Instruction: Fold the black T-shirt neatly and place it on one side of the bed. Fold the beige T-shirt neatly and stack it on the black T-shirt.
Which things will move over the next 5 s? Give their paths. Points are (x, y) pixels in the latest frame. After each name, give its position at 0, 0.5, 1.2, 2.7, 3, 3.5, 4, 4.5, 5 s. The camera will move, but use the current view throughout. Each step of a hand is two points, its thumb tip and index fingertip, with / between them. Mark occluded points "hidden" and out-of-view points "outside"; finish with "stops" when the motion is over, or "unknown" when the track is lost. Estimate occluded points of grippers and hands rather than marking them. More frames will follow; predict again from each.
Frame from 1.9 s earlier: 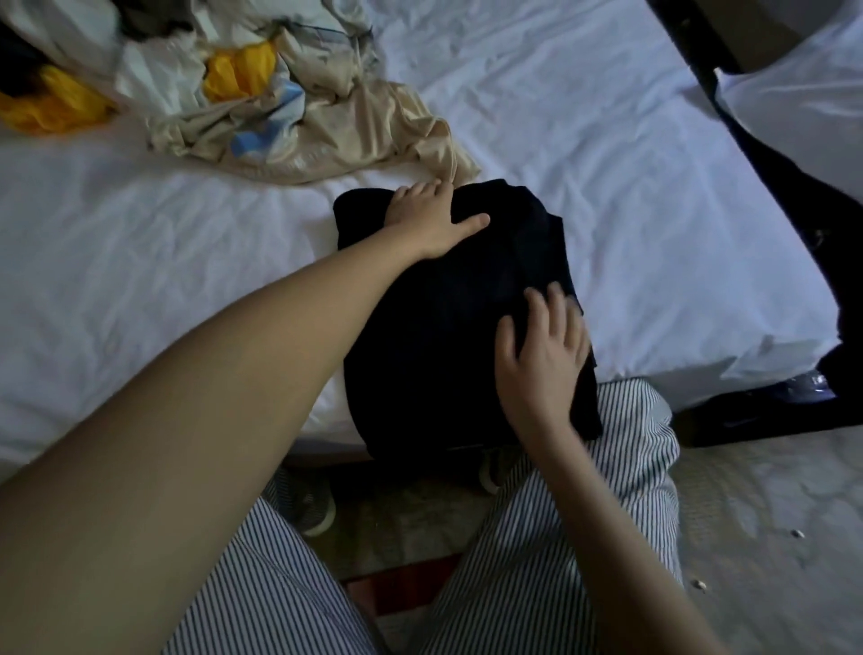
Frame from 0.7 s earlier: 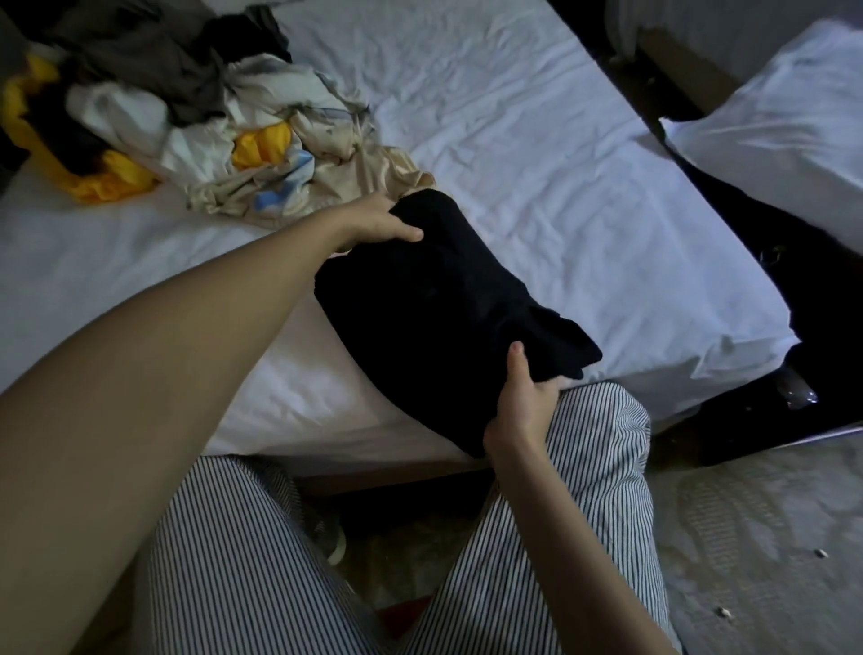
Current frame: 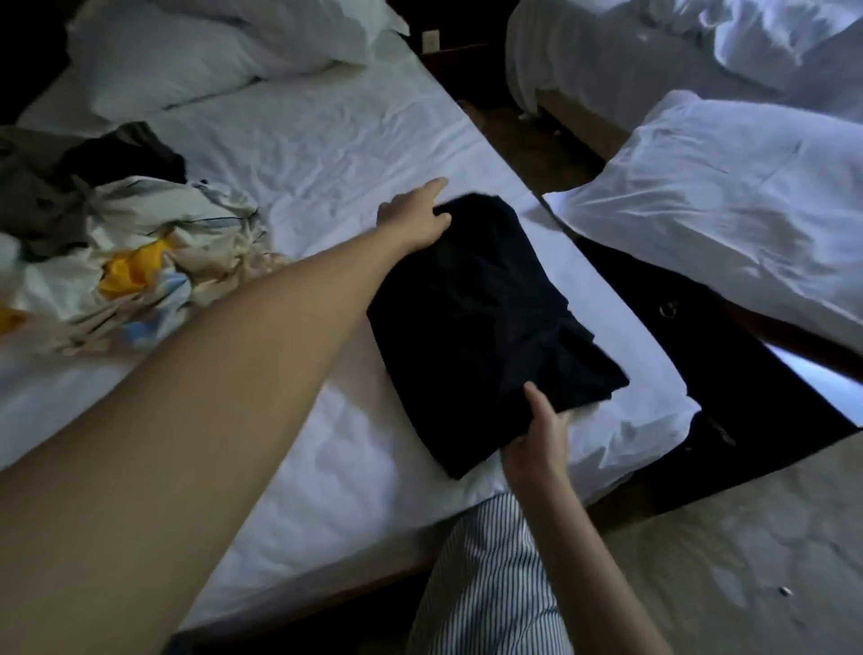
black T-shirt: (479, 331) (481, 348) (491, 346) stops
beige T-shirt: (189, 277) (189, 277) (189, 277) (189, 277) (189, 277) (205, 310) (156, 413) (172, 426) (194, 462)
left hand: (452, 219)/(446, 189) (410, 345)/(367, 325) (472, 357)/(464, 305) (380, 380)/(388, 360) (205, 379)/(177, 354) (197, 357)/(195, 361) (207, 498)/(218, 498) (140, 513)/(124, 504) (145, 542)/(146, 513)
right hand: (517, 390)/(543, 375) (579, 361)/(585, 362) (497, 339)/(496, 301) (407, 383)/(411, 349) (318, 399)/(327, 361) (333, 397)/(340, 372) (196, 416)/(198, 366) (194, 488)/(242, 442) (272, 469)/(321, 452)

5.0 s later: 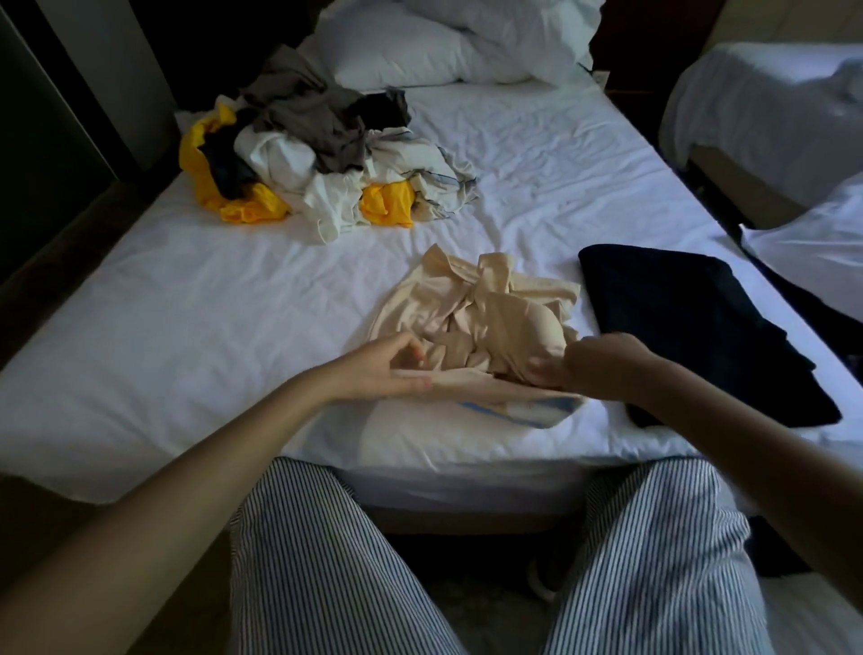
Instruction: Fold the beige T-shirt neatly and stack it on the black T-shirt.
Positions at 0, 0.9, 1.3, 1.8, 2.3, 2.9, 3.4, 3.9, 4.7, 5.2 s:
beige T-shirt: (479, 331) (454, 353) (470, 355) (492, 207) (485, 214) outside (447, 269) (446, 323) (449, 197) (458, 145)
left hand: (432, 377)/(423, 361) (349, 357)/(339, 348) (417, 360)/(407, 342) (357, 94)/(335, 113) (347, 85)/(348, 98) outside (330, 346)/(330, 351) (340, 313)/(320, 305) (257, 55)/(261, 61) unknown
right hand: (531, 356)/(555, 362) (508, 351)/(531, 371) (536, 390)/(539, 374) (600, 104)/(629, 107) (608, 95)/(603, 135) outside (580, 338)/(595, 351) (546, 295)/(548, 303) (633, 91)/(627, 99) outside

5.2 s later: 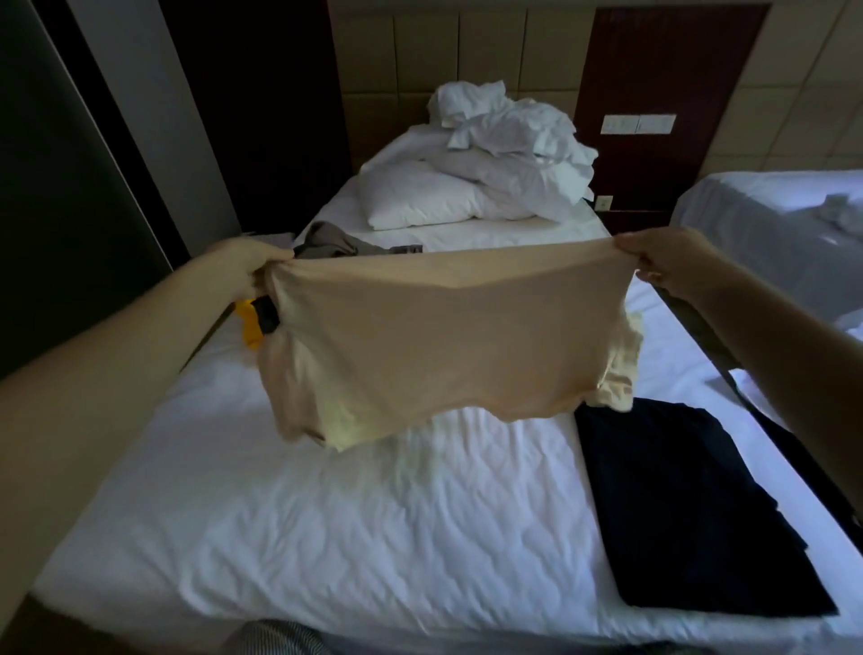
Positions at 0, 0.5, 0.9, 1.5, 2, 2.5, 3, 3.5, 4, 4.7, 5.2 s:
beige T-shirt: (452, 338) (436, 317) (437, 369) (437, 474) (440, 483) (444, 489) (444, 489) (476, 499) (496, 513) (438, 497) (418, 479)
right hand: (610, 237)/(625, 240) (601, 236)/(596, 236) (612, 356)/(608, 362) (589, 531)/(582, 540) (580, 543)/(583, 556) (567, 524)/(588, 512) (544, 554)/(543, 510) (599, 482)/(610, 491) (618, 514)/(629, 532) (558, 528)/(556, 525) (531, 532)/(528, 511)

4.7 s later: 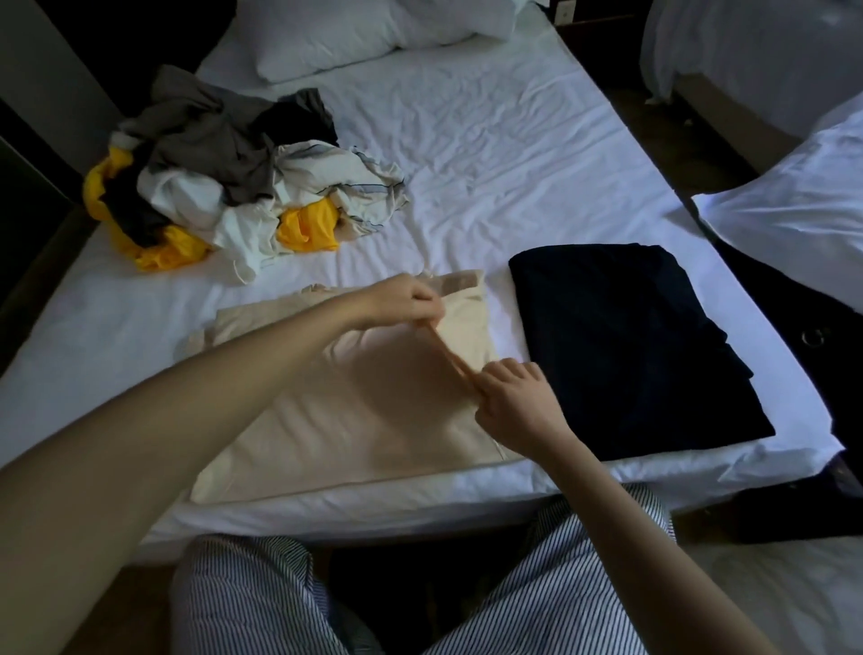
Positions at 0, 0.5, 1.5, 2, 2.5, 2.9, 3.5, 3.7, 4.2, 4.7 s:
beige T-shirt: (353, 392) (337, 374) (345, 370) (333, 380) (333, 380) (323, 386) (307, 377) (303, 374) (299, 393) (305, 403)
left hand: (437, 317)/(431, 327) (477, 347)/(478, 314) (455, 287)/(454, 292) (425, 359)/(431, 330) (311, 379)/(314, 361) (185, 384)/(177, 399) (151, 376)/(155, 383) (159, 374)/(156, 382) (143, 373)/(156, 378) (217, 404)/(216, 369)
right hand: (486, 403)/(486, 400) (465, 408)/(466, 387) (450, 404)/(444, 375) (442, 414)/(439, 375) (364, 429)/(359, 390) (270, 423)/(259, 387) (248, 380)/(246, 351) (220, 374)/(220, 342) (193, 358)/(218, 357) (217, 326)/(226, 317)

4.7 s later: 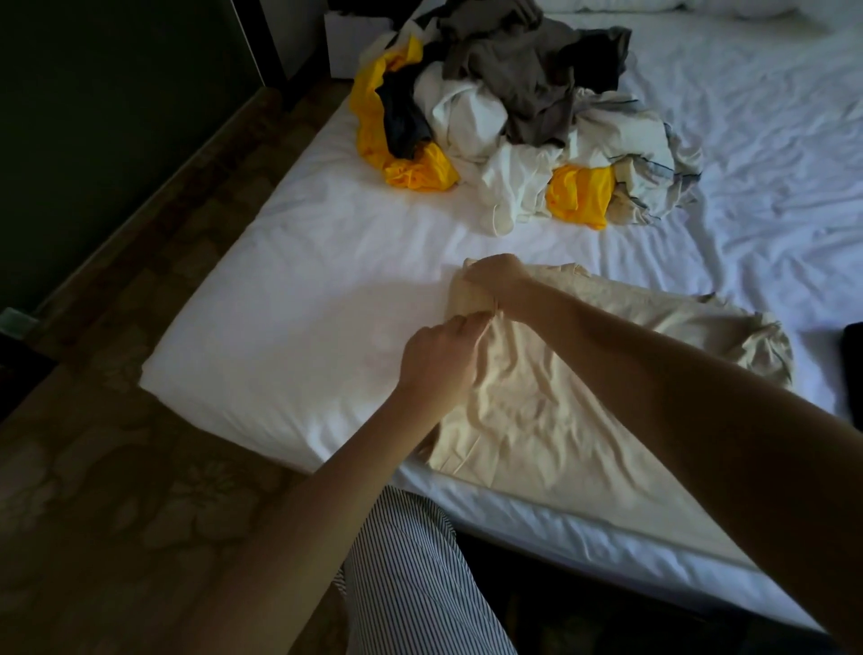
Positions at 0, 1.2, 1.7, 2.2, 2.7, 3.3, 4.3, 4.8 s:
beige T-shirt: (587, 412) (624, 400) (624, 400) (634, 411) (687, 422) (705, 430) (718, 422) (731, 435)
left hand: (459, 362)/(473, 327) (489, 356)/(480, 334) (467, 298)/(464, 300) (484, 284)/(480, 286) (540, 244)/(538, 248) (743, 307)/(736, 303) (678, 457)/(666, 395) (659, 540)/(655, 480)
right hand: (472, 275)/(473, 267) (504, 330)/(507, 295) (417, 475)/(423, 431) (448, 445)/(434, 425) (565, 426)/(578, 428) (790, 524)/(816, 535) (798, 467)/(799, 495) (800, 530)/(839, 580)

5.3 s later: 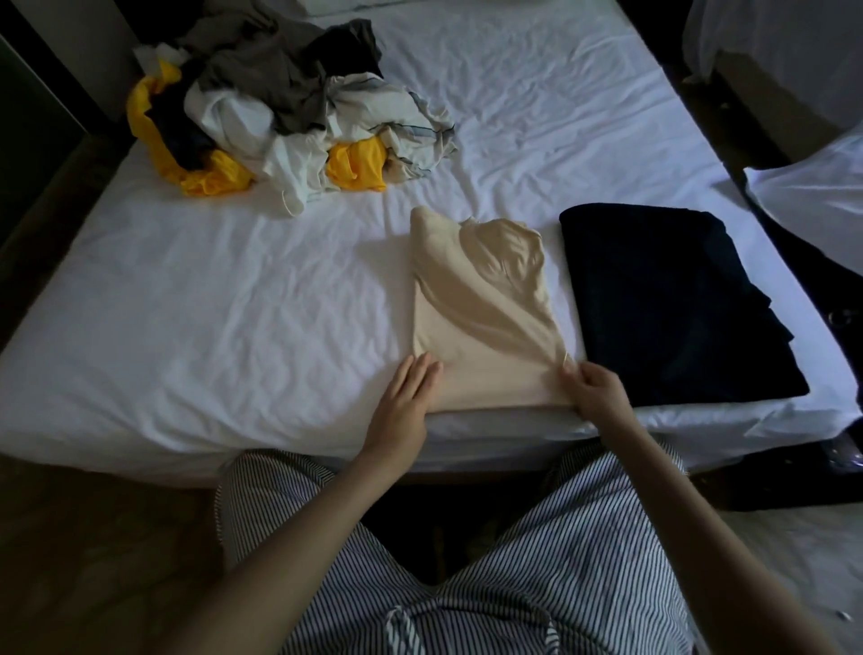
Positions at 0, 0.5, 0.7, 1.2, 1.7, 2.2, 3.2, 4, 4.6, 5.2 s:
left hand: (407, 407)/(433, 370) (425, 411)/(429, 370) (448, 361)/(439, 325) (435, 233)/(425, 211) (457, 242)/(456, 220) (446, 261)/(441, 234) (433, 257)/(433, 229) (454, 319)/(446, 294) (455, 407)/(462, 371) (454, 300)/(459, 313)
right hand: (560, 365)/(580, 386) (558, 375)/(562, 383) (548, 313)/(544, 309) (513, 236)/(519, 243) (516, 228)/(524, 212) (500, 282)/(519, 251) (487, 338)/(491, 311) (502, 336)/(502, 306) (548, 349)/(560, 323) (501, 379)/(546, 366)

